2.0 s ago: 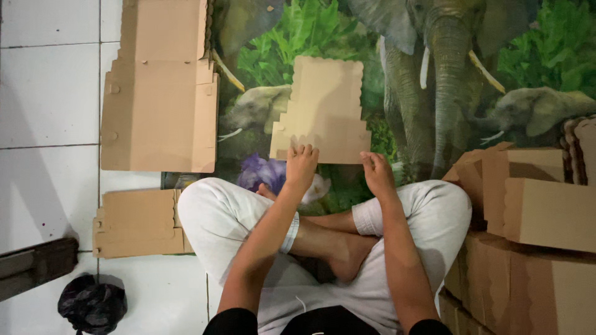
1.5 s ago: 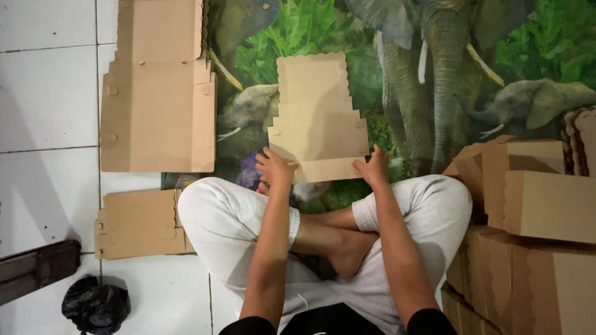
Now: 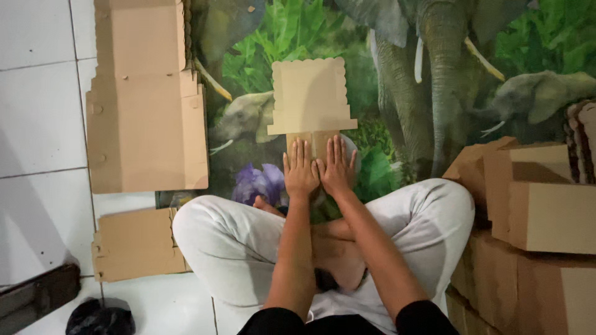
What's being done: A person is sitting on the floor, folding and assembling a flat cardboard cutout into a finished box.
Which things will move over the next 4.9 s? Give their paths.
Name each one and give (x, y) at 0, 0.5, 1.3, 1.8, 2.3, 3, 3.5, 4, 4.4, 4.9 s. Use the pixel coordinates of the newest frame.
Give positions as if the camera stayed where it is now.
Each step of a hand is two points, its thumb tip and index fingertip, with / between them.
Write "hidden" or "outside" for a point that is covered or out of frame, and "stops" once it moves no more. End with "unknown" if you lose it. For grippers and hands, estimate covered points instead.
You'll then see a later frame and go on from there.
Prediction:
scalloped brown cardboard box cutout: (312, 125) (314, 125) (315, 120) (314, 124) (316, 134) (305, 149) (311, 133) (313, 120) stops
left hand: (315, 161)/(307, 142) (306, 154)/(288, 141) (310, 132)/(300, 116) (315, 146)/(305, 129) (333, 157)/(317, 153) (276, 164)/(253, 149) (282, 168)/(277, 163) (306, 164)/(290, 145) (302, 166)/(292, 152) (290, 170)/(291, 157)
right hand: (318, 160)/(330, 139) (322, 155)/(342, 137) (323, 138)/(334, 118) (322, 138)/(330, 118) (344, 153)/(338, 147) (350, 163)/(361, 157) (341, 167)/(346, 163) (333, 160)/(339, 143) (343, 168)/(342, 149) (340, 172)/(341, 144)

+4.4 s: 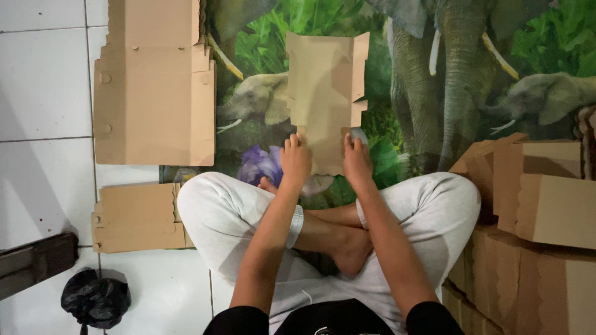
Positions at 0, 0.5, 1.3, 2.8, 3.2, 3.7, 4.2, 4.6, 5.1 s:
scalloped brown cardboard box cutout: (326, 104) (327, 105) (325, 106) (324, 105) (324, 103) (323, 102) (324, 102) (319, 101) (338, 121)
left hand: (307, 152)/(298, 136) (296, 154)/(297, 142) (304, 161)/(296, 140) (311, 178)/(310, 165) (316, 167)/(311, 162) (312, 160)/(304, 156) (310, 160)/(302, 155) (306, 165)/(303, 163) (313, 152)/(315, 145)
right hand: (348, 156)/(349, 136) (345, 159)/(348, 132) (344, 166)/(349, 157) (345, 170)/(347, 167) (331, 167)/(341, 164) (328, 163)/(338, 160) (328, 163)/(341, 158) (347, 162)/(366, 162) (395, 160)/(401, 156)

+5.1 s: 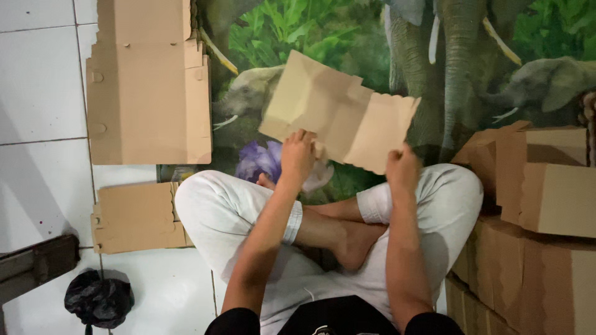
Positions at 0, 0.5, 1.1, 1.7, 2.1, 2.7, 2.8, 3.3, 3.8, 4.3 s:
scalloped brown cardboard box cutout: (337, 114) (328, 116) (325, 115) (339, 115) (341, 113) (337, 121) (336, 121) (322, 117) (322, 119) (325, 100)
left hand: (312, 145)/(314, 138) (340, 142)/(338, 117) (306, 108)/(283, 92) (332, 122)/(329, 103) (332, 100)/(326, 81) (331, 123)/(316, 104) (327, 121)/(315, 105) (288, 126)/(282, 121) (288, 129)/(286, 124) (284, 136)/(274, 134)
right hand: (396, 151)/(402, 147) (375, 139)/(374, 148) (328, 139)/(346, 125) (327, 130)/(344, 110) (335, 105)/(344, 86) (339, 142)/(361, 125) (341, 146)/(357, 131) (315, 151)/(347, 121) (322, 147)/(349, 119) (389, 127)/(399, 126)

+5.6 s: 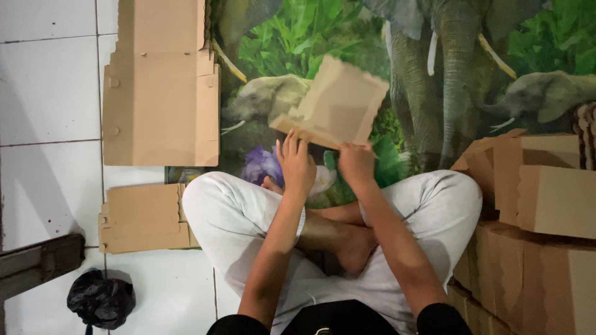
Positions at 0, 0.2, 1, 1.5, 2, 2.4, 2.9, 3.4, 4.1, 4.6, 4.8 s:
scalloped brown cardboard box cutout: (331, 110) (334, 126) (336, 131) (337, 135) (338, 133) (337, 135) (337, 141) (327, 104) (328, 107) stops
left hand: (309, 158)/(307, 143) (319, 153)/(317, 135) (331, 133)/(322, 123) (327, 137)/(328, 120) (304, 131)/(299, 115) (314, 150)/(301, 123) (309, 148)/(303, 132) (306, 163)/(293, 136) (319, 149)/(306, 152) (305, 165)/(284, 143) (303, 164)/(287, 148)
right hand: (346, 152)/(342, 151) (360, 144)/(359, 146) (340, 133)/(350, 135) (327, 149)/(336, 131) (334, 143)/(354, 125) (352, 168)/(362, 136) (360, 156)/(368, 142) (359, 156)/(363, 153) (359, 173)/(355, 158) (350, 164)/(371, 146) (347, 164)/(371, 149)

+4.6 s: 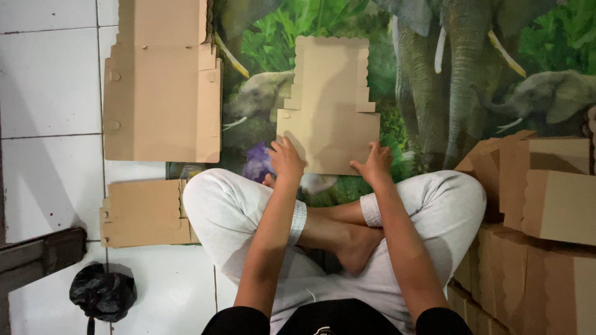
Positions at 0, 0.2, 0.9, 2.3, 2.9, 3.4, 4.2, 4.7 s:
left hand: (305, 164)/(285, 142) (303, 164)/(287, 147) (303, 166)/(301, 155) (296, 150)/(298, 153) (352, 167)/(349, 150) (347, 162)/(348, 161) (342, 158)/(340, 162) (341, 157)/(341, 156)
right hand: (351, 164)/(372, 146) (348, 164)/(372, 149) (351, 172)/(358, 154) (357, 143)/(360, 158) (347, 148)/(347, 151) (353, 161)/(356, 161) (354, 159)/(352, 163) (352, 160)/(351, 163)

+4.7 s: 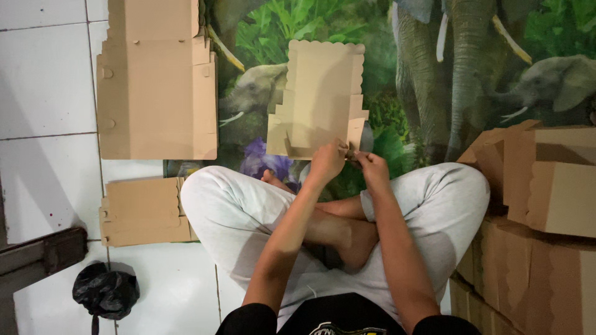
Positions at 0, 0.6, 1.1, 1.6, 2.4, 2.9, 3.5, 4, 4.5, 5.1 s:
scalloped brown cardboard box cutout: (321, 103) (322, 104) (321, 103) (326, 103) (328, 102) (329, 101) (325, 104) (325, 105) (328, 106) (333, 121)
left hand: (342, 150)/(342, 149) (345, 150)/(346, 150) (276, 153)/(264, 147) (296, 154)/(295, 153) (300, 152)/(298, 155) (297, 150)/(297, 150) (300, 151)/(296, 138) (300, 137)/(266, 122) (299, 121)/(302, 122) (301, 111)/(290, 116)
right hand: (353, 153)/(352, 156) (350, 156)/(356, 156) (297, 160)/(310, 152) (303, 154)/(306, 158) (303, 153)/(306, 152) (302, 151)/(306, 150) (306, 153)/(310, 155) (351, 134)/(374, 111) (354, 126)/(353, 117) (355, 117)/(355, 131)

